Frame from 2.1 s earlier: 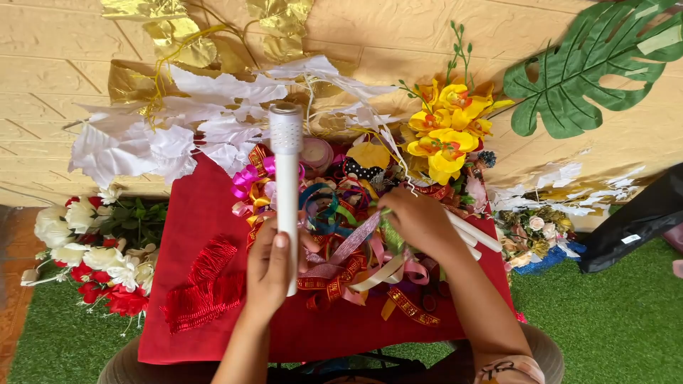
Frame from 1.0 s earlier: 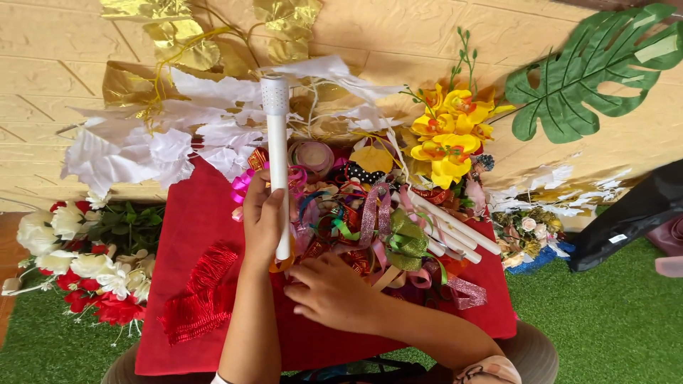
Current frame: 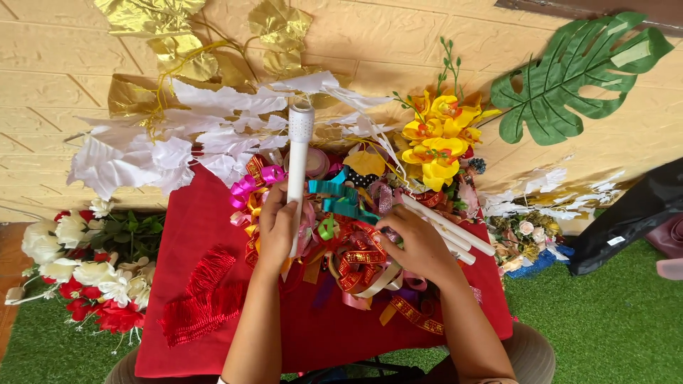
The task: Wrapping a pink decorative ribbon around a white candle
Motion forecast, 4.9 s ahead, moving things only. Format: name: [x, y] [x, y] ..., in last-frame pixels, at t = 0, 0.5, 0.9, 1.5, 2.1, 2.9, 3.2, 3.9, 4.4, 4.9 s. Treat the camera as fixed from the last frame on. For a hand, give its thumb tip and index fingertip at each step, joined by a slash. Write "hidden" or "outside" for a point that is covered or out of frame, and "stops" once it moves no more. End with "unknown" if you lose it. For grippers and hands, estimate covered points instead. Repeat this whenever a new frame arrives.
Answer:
white candle with rhinestone band: [296, 183] [300, 188] [304, 194] [309, 194] [300, 194] [276, 186] [292, 188] [303, 197] [305, 195] [322, 204]
red ribbon with gold lettering: [361, 259] [347, 273] [349, 260] [369, 244] [378, 237] [391, 224] [373, 230] stops
teal metallic ribbon: [339, 198] [337, 214] [338, 207] [351, 175] stops
left hand: [296, 203]/[307, 187] [298, 207]/[309, 192] [299, 209]/[309, 192] [307, 212]/[313, 194] [296, 213]/[299, 194] [278, 208]/[283, 194] [291, 210]/[297, 194] [300, 212]/[305, 194] [302, 210]/[308, 195] [332, 218]/[338, 222]
right hand: [381, 237]/[378, 228] [346, 267]/[335, 266] [349, 245]/[334, 225] [372, 233]/[362, 227] [423, 213]/[415, 206] [427, 200]/[400, 206] [404, 204]/[389, 199] [395, 207]/[389, 195] [403, 210]/[403, 186] [376, 232]/[373, 207]

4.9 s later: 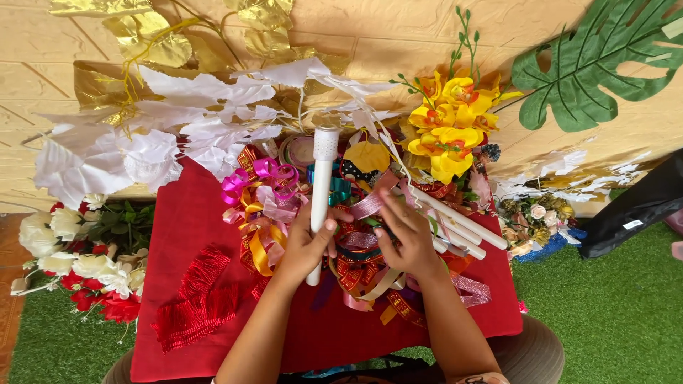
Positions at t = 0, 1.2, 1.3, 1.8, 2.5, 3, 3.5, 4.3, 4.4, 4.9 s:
white candle with rhinestone band: [319, 203] [325, 229] [325, 226] [320, 225] [276, 209] [220, 196] [231, 190] [240, 184] [246, 184] [274, 188]
pink glitter ribbon: [371, 202] [392, 193] [389, 193] [363, 221] [415, 208] [444, 218] [448, 230] [456, 222] [454, 225] [379, 232]
left hand: [330, 218]/[337, 221] [333, 223]/[320, 227] [336, 223]/[320, 226] [327, 218]/[317, 225] [306, 200]/[287, 210] [268, 186]/[255, 202] [274, 191]/[262, 198] [275, 208]/[264, 193] [279, 221]/[266, 193] [284, 211]/[283, 193]
right hand: [378, 230]/[375, 204] [404, 216]/[427, 191] [396, 222]/[418, 198] [358, 249]/[371, 223] [450, 215]/[503, 213] [524, 229]/[553, 219] [499, 230]/[538, 231] [533, 220]/[572, 209] [520, 227]/[547, 228] [411, 233]/[410, 219]

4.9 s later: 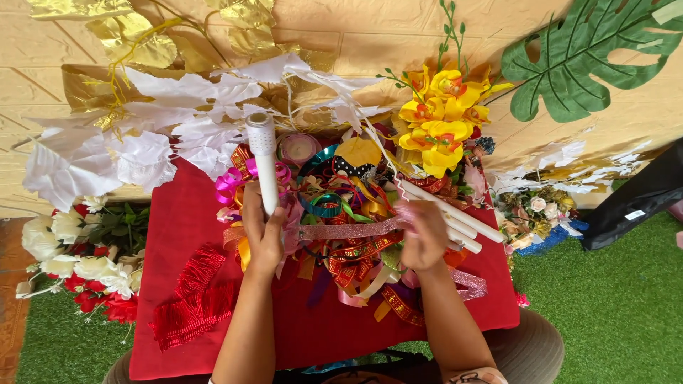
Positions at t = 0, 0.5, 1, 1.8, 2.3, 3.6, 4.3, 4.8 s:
white candle with rhinestone band: [268, 187] [282, 193] [285, 194] [279, 188] [277, 191] [285, 188] stops
pink satin ribbon: [410, 278] [410, 278] [410, 278] [422, 276] [506, 289] [411, 309] [389, 308] [370, 273]
pink glitter ribbon: [374, 228] [349, 230] [364, 238] stops
cream satin ribbon: [375, 283] [375, 283] [375, 283] [375, 283] [375, 283] [375, 283] [381, 280] [356, 253]
left hand: [278, 209]/[278, 191] [287, 210]/[290, 190] [289, 208]/[293, 191] [283, 204]/[288, 188] [282, 203]/[290, 193] [302, 200]/[297, 186] stops
right hand: [406, 229]/[404, 214] [373, 228]/[363, 210] [428, 245]/[417, 227] [436, 283]/[438, 280] [511, 296]/[514, 284] [414, 313]/[415, 277] [397, 323]/[392, 323] [355, 268]/[355, 263]

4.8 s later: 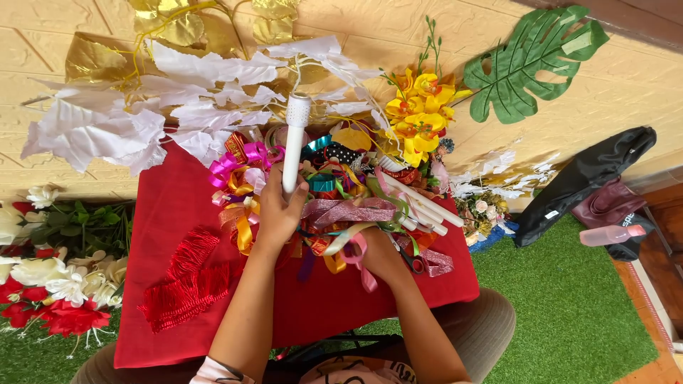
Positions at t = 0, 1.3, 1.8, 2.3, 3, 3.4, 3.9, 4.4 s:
white candle with rhinestone band: [290, 171] [299, 185] [310, 185] [311, 185] [302, 183] [300, 183] [306, 189] [325, 195]
pink satin ribbon: [357, 254] [365, 203] [358, 204] [351, 199] [366, 194] [357, 205] [354, 204] [351, 207]
cream satin ribbon: [344, 237] [353, 278] stops
left hand: [303, 184]/[299, 171] [301, 189]/[312, 188] [332, 200]/[331, 181] [331, 196]/[332, 182] [317, 189]/[318, 181] [320, 190]/[318, 178] [331, 198]/[325, 181] [345, 203]/[346, 194]
right hand: [344, 249]/[342, 246] [363, 215]/[362, 203] [363, 197]/[356, 186] [370, 199]/[363, 185] [411, 184]/[406, 175] [390, 194]/[380, 183] [365, 215]/[352, 185] [357, 200]/[354, 176]

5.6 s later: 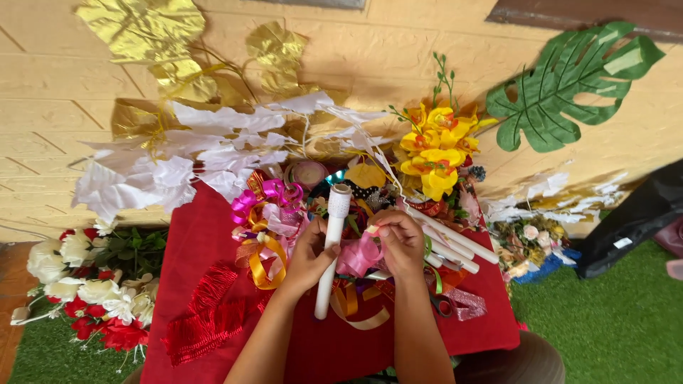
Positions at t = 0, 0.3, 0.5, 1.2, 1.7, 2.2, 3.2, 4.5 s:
white candle with rhinestone band: [331, 252] [325, 247] [325, 248] [330, 254] [329, 258] [328, 261] [331, 266] [332, 266]
left hand: [337, 244]/[329, 238] [338, 243]/[342, 227] [331, 231]/[349, 232] [334, 230]/[346, 234] [335, 234]/[342, 239] [330, 235]/[349, 240] [344, 236]/[347, 242] [329, 233]/[348, 244]
right hand: [380, 226]/[379, 226] [366, 225]/[368, 219] [358, 225]/[363, 217] [353, 228]/[365, 212] [347, 232]/[363, 206] [347, 233]/[362, 204] [349, 233]/[368, 200] [349, 236]/[368, 198]

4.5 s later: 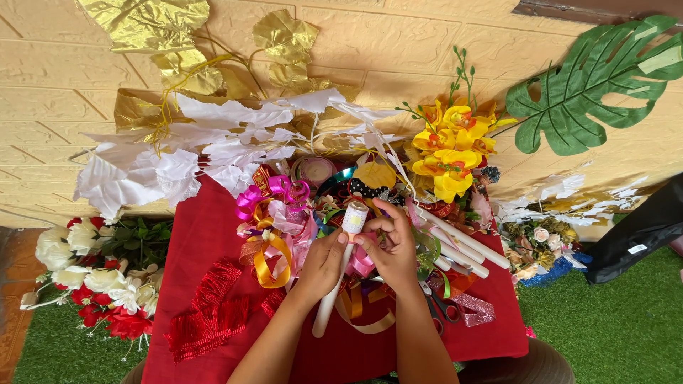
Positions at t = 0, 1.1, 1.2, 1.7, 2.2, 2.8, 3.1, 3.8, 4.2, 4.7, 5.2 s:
white candle with rhinestone band: [339, 269] [340, 276] [340, 275] [338, 278] [339, 280] [348, 259] [345, 253] stops
left hand: [337, 235]/[356, 247] [344, 236]/[357, 262] [337, 236]/[359, 262] [344, 235]/[357, 265] [356, 241]/[358, 269] [366, 255]/[357, 233] [364, 246]/[356, 226] [352, 231]/[354, 211] [357, 240]/[341, 224] [363, 244]/[351, 223] [360, 240]/[354, 223]
right hand: [358, 239]/[379, 201] [357, 243]/[346, 232] [360, 241]/[349, 231] [360, 245]/[351, 232] [362, 244]/[354, 230] [369, 233]/[368, 216] [367, 230]/[371, 222] [370, 223]/[368, 225] [371, 222]/[373, 226] [371, 223]/[374, 224] [374, 225]/[378, 229]

